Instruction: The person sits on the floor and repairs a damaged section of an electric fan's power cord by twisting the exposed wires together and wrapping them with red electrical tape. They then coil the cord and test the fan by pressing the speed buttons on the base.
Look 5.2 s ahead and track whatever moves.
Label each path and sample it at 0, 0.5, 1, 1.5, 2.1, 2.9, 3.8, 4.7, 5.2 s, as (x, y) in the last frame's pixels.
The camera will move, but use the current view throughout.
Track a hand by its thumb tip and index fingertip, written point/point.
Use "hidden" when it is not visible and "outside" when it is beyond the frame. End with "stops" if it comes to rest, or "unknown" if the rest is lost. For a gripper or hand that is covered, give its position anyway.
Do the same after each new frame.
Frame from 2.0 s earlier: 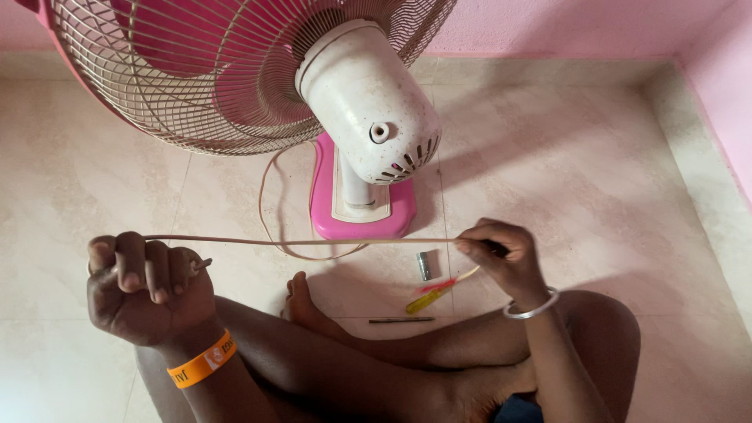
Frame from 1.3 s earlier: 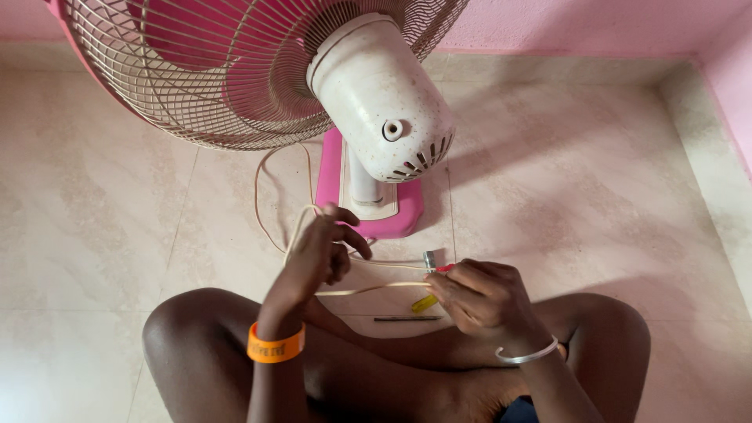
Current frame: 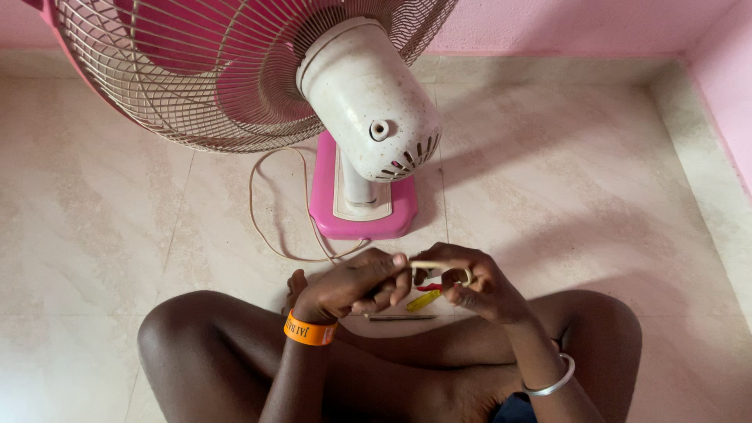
beige power cord with red tape: (358, 253) (358, 250) (397, 246) (400, 256) (384, 239) (321, 237) (274, 245) (248, 238) (285, 211)
left hand: (401, 251)/(393, 300) (413, 248)/(409, 288) (395, 233)/(399, 264) (399, 239)/(391, 265) (340, 220)/(342, 249) (193, 227)/(210, 254) (59, 272)/(80, 299) (13, 283)/(39, 306) (147, 223)/(181, 240)
right hand: (452, 292)/(419, 268) (427, 263)/(423, 254) (435, 240)/(415, 257) (424, 238)/(428, 256) (435, 255)/(406, 244) (372, 304)/(365, 294) (398, 281)/(396, 275) (424, 261)/(431, 265) (429, 274)/(429, 274)

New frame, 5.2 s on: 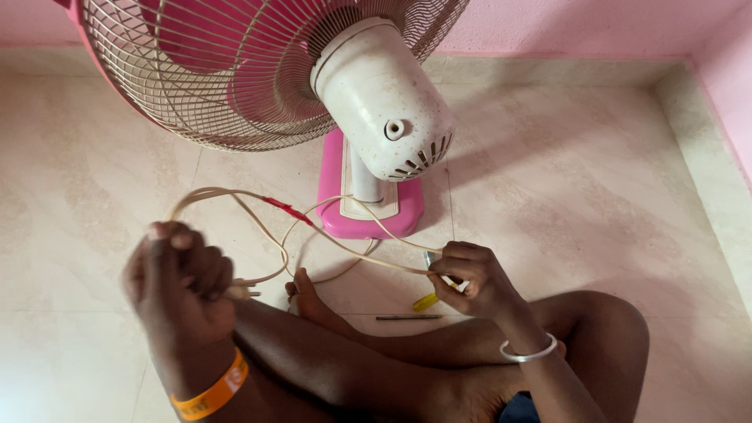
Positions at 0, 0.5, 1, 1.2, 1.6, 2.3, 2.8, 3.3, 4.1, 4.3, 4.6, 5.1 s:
beige power cord with red tape: (288, 214) (360, 246) (370, 236) (385, 242) (396, 257) (397, 263) (384, 249) (382, 250) (341, 247) (340, 247) (343, 251) (337, 257)
left hand: (152, 227)/(185, 244) (348, 222)/(355, 249) (387, 244)/(389, 270) (388, 247)/(390, 273) (402, 256)/(400, 281) (382, 254)/(384, 287) (359, 237)/(373, 258) (366, 241)/(368, 262) (257, 228)/(275, 253) (253, 232)/(272, 257) (266, 234)/(282, 260) (243, 243)/(263, 269)
right hand: (431, 276)/(431, 276) (427, 303)/(422, 298) (429, 282)/(426, 277) (432, 266)/(428, 257) (426, 254)/(426, 252) (389, 282)/(388, 263) (392, 253)/(386, 252) (401, 256)/(392, 243) (400, 261)/(406, 262) (404, 252)/(411, 249) (433, 224)/(447, 234) (494, 251)/(498, 262)

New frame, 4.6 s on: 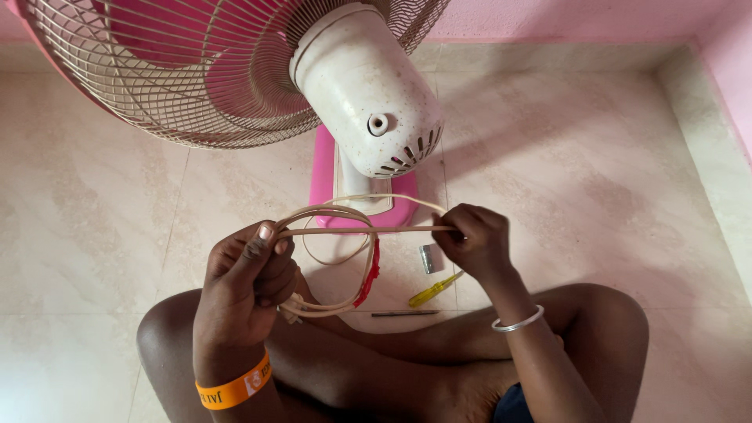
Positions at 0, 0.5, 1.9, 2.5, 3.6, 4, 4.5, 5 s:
beige power cord with red tape: (343, 244) (337, 250) (368, 244) (388, 233) (402, 251) (414, 265) (398, 264) (384, 260)
left hand: (265, 226)/(281, 252) (242, 234)/(262, 262) (339, 208)/(352, 229) (382, 221)/(386, 239) (396, 232)/(391, 254) (401, 241)/(403, 266) (381, 229)/(389, 255) (378, 244)/(375, 254)
right hand: (434, 219)/(447, 229) (495, 247)/(499, 258) (395, 290)/(418, 289) (395, 294)/(400, 280) (421, 243)/(423, 237) (440, 266)/(437, 188) (400, 248)/(393, 245) (394, 257)/(388, 253)

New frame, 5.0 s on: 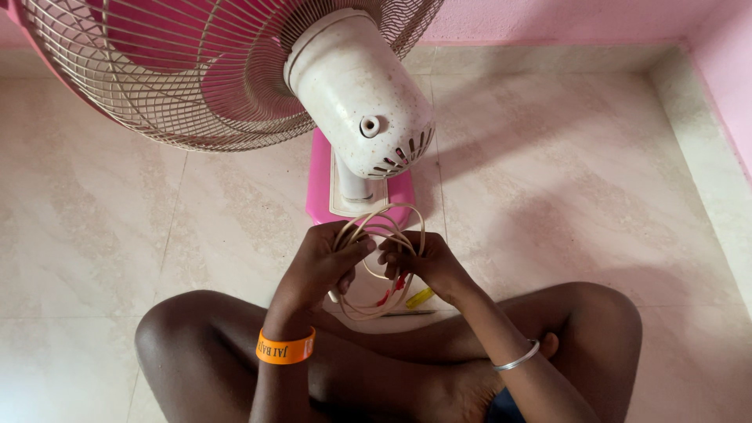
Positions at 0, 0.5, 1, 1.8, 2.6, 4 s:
beige power cord with red tape: (378, 258) (379, 254) (375, 258) (374, 262) (335, 254) (386, 236)
left hand: (371, 243)/(368, 253) (363, 226)/(353, 239) (374, 245)/(357, 255) (355, 223)/(350, 260) (292, 217)/(303, 244) (353, 198)/(364, 217)
right hand: (388, 256)/(382, 252) (396, 244)/(393, 233) (417, 226)/(413, 208) (386, 253)/(381, 244) (384, 240)/(375, 235) (423, 233)/(414, 230)

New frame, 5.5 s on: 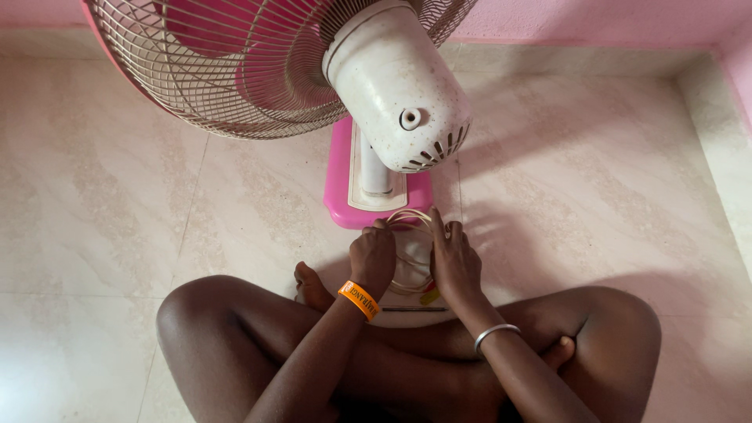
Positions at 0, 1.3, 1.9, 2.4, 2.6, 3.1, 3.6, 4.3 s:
beige power cord with red tape: (408, 249) (406, 264) stops
left hand: (383, 239)/(377, 234) (384, 242)/(375, 240) (381, 266)/(374, 241) (374, 258)/(363, 249) (369, 247)/(370, 248) (384, 258)/(372, 248) (395, 252)/(370, 240) (386, 246)/(383, 236)
right hand: (447, 250)/(437, 209) (434, 244)/(427, 229) (423, 243)/(418, 229) (422, 240)/(431, 233) (424, 244)/(431, 233) (426, 247)/(432, 233) (428, 236)/(434, 226) (425, 234)/(427, 227)

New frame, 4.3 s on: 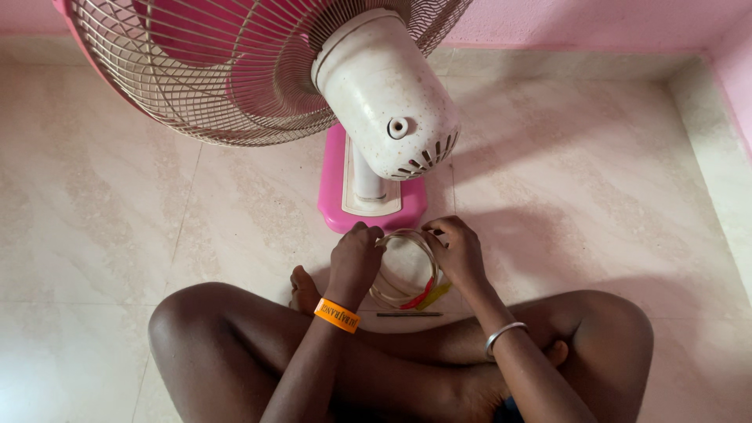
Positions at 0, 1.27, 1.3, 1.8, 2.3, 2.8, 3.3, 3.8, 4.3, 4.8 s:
beige power cord with red tape: (403, 269) (401, 256) (400, 256) (389, 253) stops
left hand: (384, 248)/(381, 237) (393, 187)/(351, 166) (394, 184)/(351, 163) (396, 179)/(353, 158) (392, 179)/(361, 162) (392, 181)/(360, 163) (390, 183)/(359, 163) (388, 185)/(369, 171) (387, 187)/(374, 175) (385, 190)/(369, 166)
right hand: (423, 235)/(425, 228) (411, 231)/(412, 223) (411, 231)/(412, 223) (416, 215)/(417, 197) (400, 218)/(414, 188) (397, 222)/(412, 188) (400, 222)/(421, 185) (407, 220)/(419, 199) (411, 222)/(422, 210) (447, 188)/(459, 171)

